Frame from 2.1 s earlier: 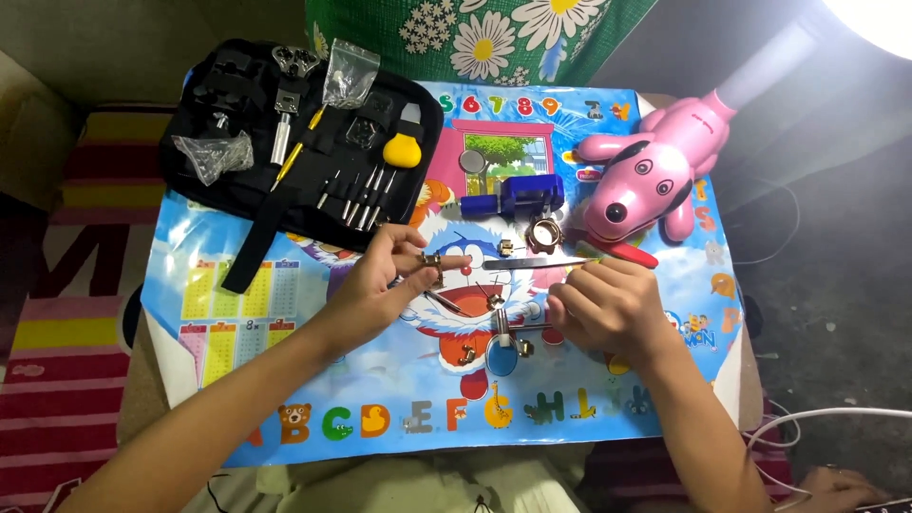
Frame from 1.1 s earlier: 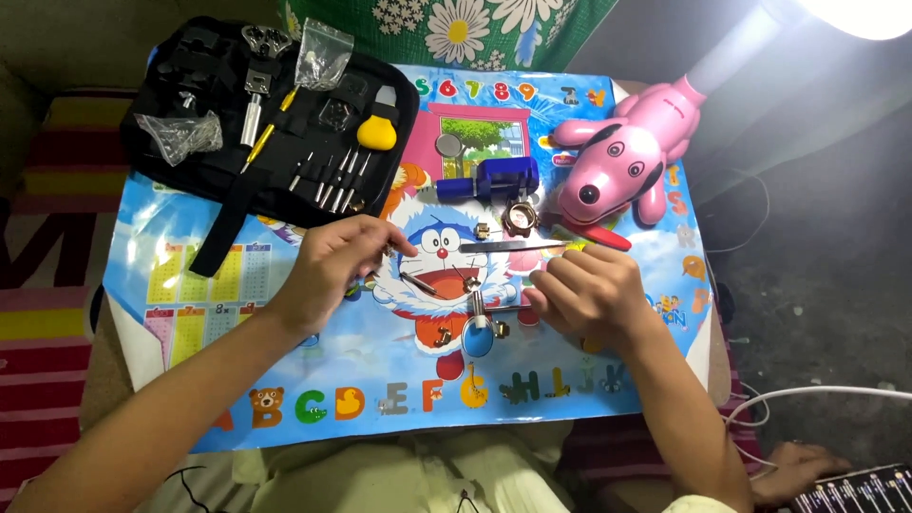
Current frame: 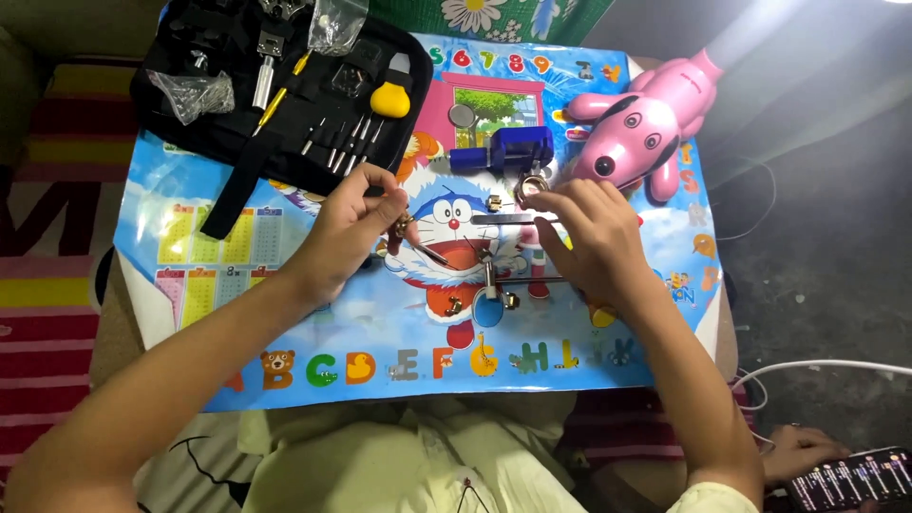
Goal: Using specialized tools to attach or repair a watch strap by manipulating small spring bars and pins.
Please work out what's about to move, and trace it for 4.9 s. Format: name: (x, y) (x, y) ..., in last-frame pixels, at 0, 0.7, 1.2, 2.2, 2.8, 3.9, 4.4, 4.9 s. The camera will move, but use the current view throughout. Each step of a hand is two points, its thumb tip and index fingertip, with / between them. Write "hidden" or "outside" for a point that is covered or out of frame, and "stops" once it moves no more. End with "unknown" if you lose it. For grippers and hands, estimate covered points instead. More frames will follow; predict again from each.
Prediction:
metal link watch strap: (400, 227) (436, 295) (419, 245) (414, 249) (400, 215) (406, 225) (403, 228) (416, 245)
small watchmaker's hammer: (542, 279) (542, 279) (542, 279) (493, 278) (504, 224) (503, 236) (497, 235) (459, 251)
left hand: (406, 199)/(404, 199) (462, 272)/(446, 271) (436, 267)/(456, 246) (427, 249)/(442, 241) (415, 217)/(418, 212) (423, 229)/(423, 225) (421, 227)/(424, 230) (437, 249)/(441, 249)
right hand: (533, 219)/(527, 202) (546, 171)/(531, 177) (517, 215)/(515, 206) (504, 313)/(497, 273) (517, 232)/(522, 228) (499, 243)/(496, 244) (506, 236)/(499, 235) (472, 254)/(458, 244)

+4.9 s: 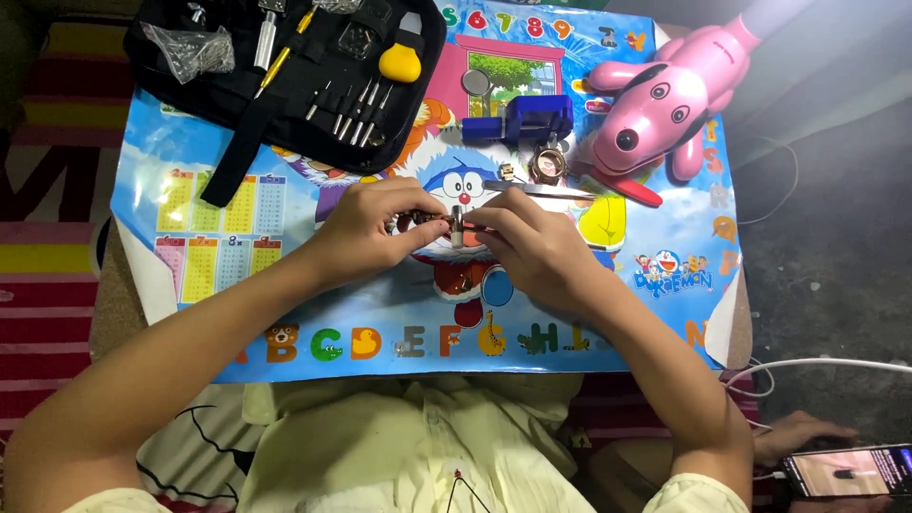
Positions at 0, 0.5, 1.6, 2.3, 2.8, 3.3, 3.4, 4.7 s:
metal link watch strap: (423, 218) (410, 220) (413, 226) (420, 232) stops
small watchmaker's hammer: (467, 225) (463, 232) (462, 229) (460, 233) (460, 248) (461, 249) (462, 243) (464, 228)
left hand: (445, 223)/(449, 222) (438, 220)/(442, 222) (440, 235)/(442, 235) (443, 234)/(445, 230) (446, 244)/(448, 237) (450, 248)/(451, 238) (450, 244)/(452, 236) (447, 245)/(447, 242)
right hand: (481, 229)/(467, 218) (475, 236)/(466, 231) (474, 228)/(466, 230) (476, 230)/(467, 229) (475, 250)/(467, 250) (474, 253)/(468, 253) (474, 248)/(468, 246) (475, 235)/(471, 234)

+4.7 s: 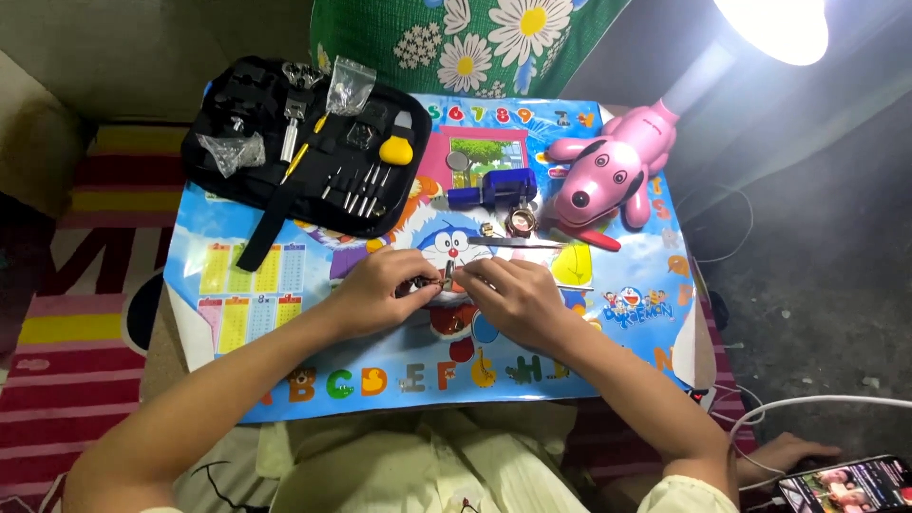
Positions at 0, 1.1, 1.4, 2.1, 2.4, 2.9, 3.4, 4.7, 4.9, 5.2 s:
metal link watch strap: (420, 284) (421, 291) (422, 290) (426, 289) (426, 290) (424, 289) (422, 282) (405, 261) stops
small watchmaker's hammer: (453, 276) (450, 283) (450, 282) (449, 280) (452, 278) (454, 278) (472, 269) (446, 279) stops
left hand: (440, 291)/(440, 288) (433, 293)/(440, 288) (431, 290)/(438, 285) (432, 288)/(437, 284) (434, 289)/(440, 284) (436, 289)/(442, 282) (435, 285)/(441, 279) (425, 261)/(429, 257) stops
right hand: (462, 281)/(459, 281) (460, 284)/(451, 280) (458, 281)/(449, 274) (460, 275)/(457, 267) (462, 275)/(459, 268) (463, 275)/(462, 269) (471, 267)/(474, 260) (465, 282)/(466, 277) stops

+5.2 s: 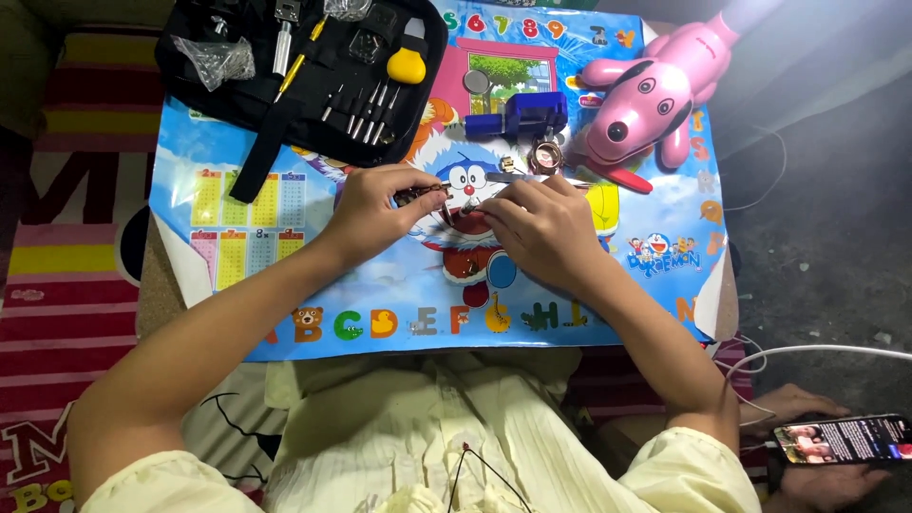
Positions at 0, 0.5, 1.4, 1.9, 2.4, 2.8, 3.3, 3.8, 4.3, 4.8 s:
metal link watch strap: (418, 192) (417, 189) (423, 198) (446, 181) (462, 180) (466, 189) (466, 188) stops
small watchmaker's hammer: (463, 212) (476, 228) (514, 227) stops
left hand: (442, 191)/(446, 185) (441, 188)/(446, 184) (447, 200)/(449, 194) (473, 181)/(476, 179) (488, 185)/(495, 182) (488, 196)/(500, 189) (487, 198)/(491, 190) stops
right hand: (486, 215)/(484, 208) (481, 220)/(475, 201) (488, 201)/(495, 193) (494, 203)/(507, 184) (511, 194)/(509, 185) (502, 194)/(500, 188) (504, 194)/(497, 187) (503, 192)/(495, 182) stops

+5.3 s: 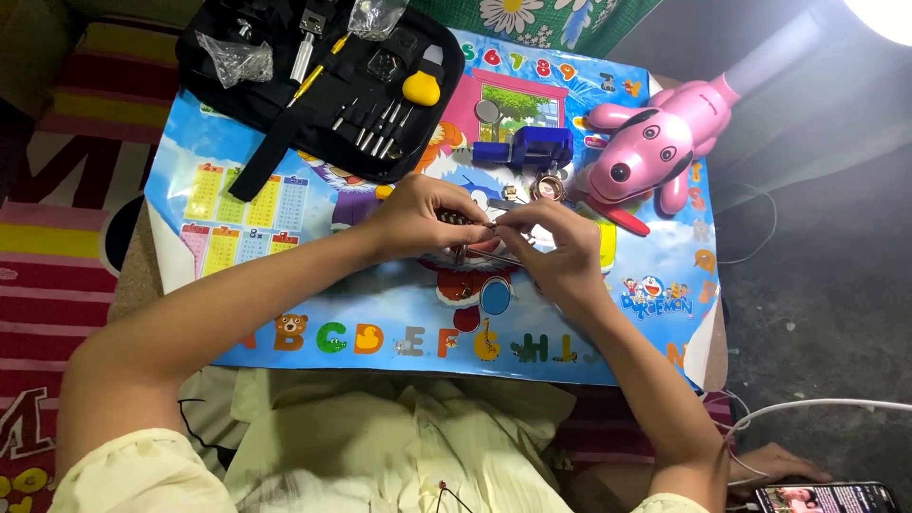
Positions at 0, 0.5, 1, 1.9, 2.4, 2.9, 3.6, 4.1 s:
metal link watch strap: (459, 218) (454, 195) stops
metal tweezers: (532, 200) (532, 200) (532, 200) (552, 197) (556, 159) (541, 154) (528, 152) (524, 153)
small metal strap link: (492, 225) (483, 198) stops
left hand: (485, 235)/(491, 230) (481, 205)/(484, 201) (483, 203)/(484, 201) (483, 201)/(483, 199) (482, 195)/(481, 193) (482, 197)/(480, 195) stops
right hand: (500, 228)/(497, 217) (527, 199)/(524, 206) (602, 185)/(606, 197) (585, 220)/(584, 212) (587, 184)/(587, 184) (585, 185)/(583, 182) (547, 199)/(545, 191) (546, 191)/(544, 197)

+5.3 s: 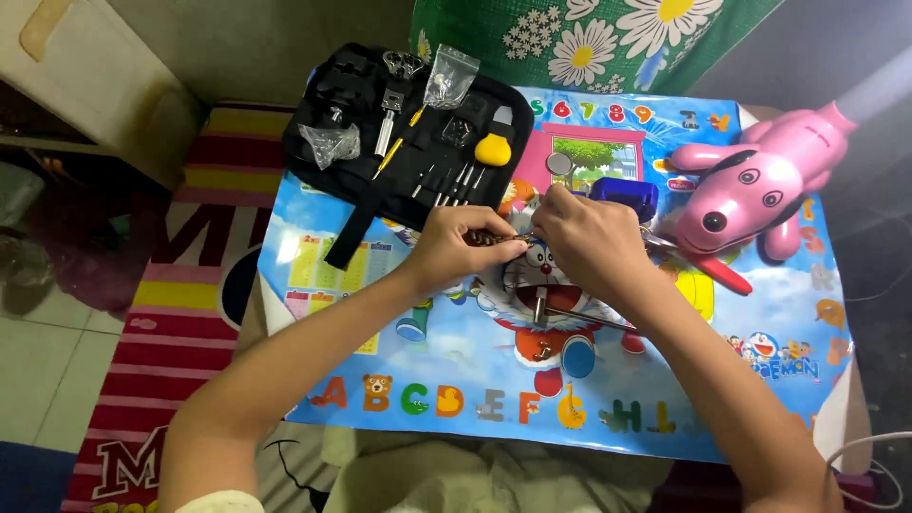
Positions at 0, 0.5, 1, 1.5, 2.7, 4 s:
metal link watch strap: (494, 238) (498, 244) (539, 293) (528, 288) (526, 283) (527, 278)
left hand: (523, 248)/(521, 245) (527, 253)/(527, 248) (560, 306)/(556, 299) (563, 303)/(554, 295) (552, 300)/(547, 290) (551, 292)/(549, 286)
right hand: (545, 221)/(552, 229) (559, 236)/(570, 237) (598, 257)/(587, 254) (569, 273)/(558, 287) (556, 271)/(550, 285) (561, 260)/(555, 270)

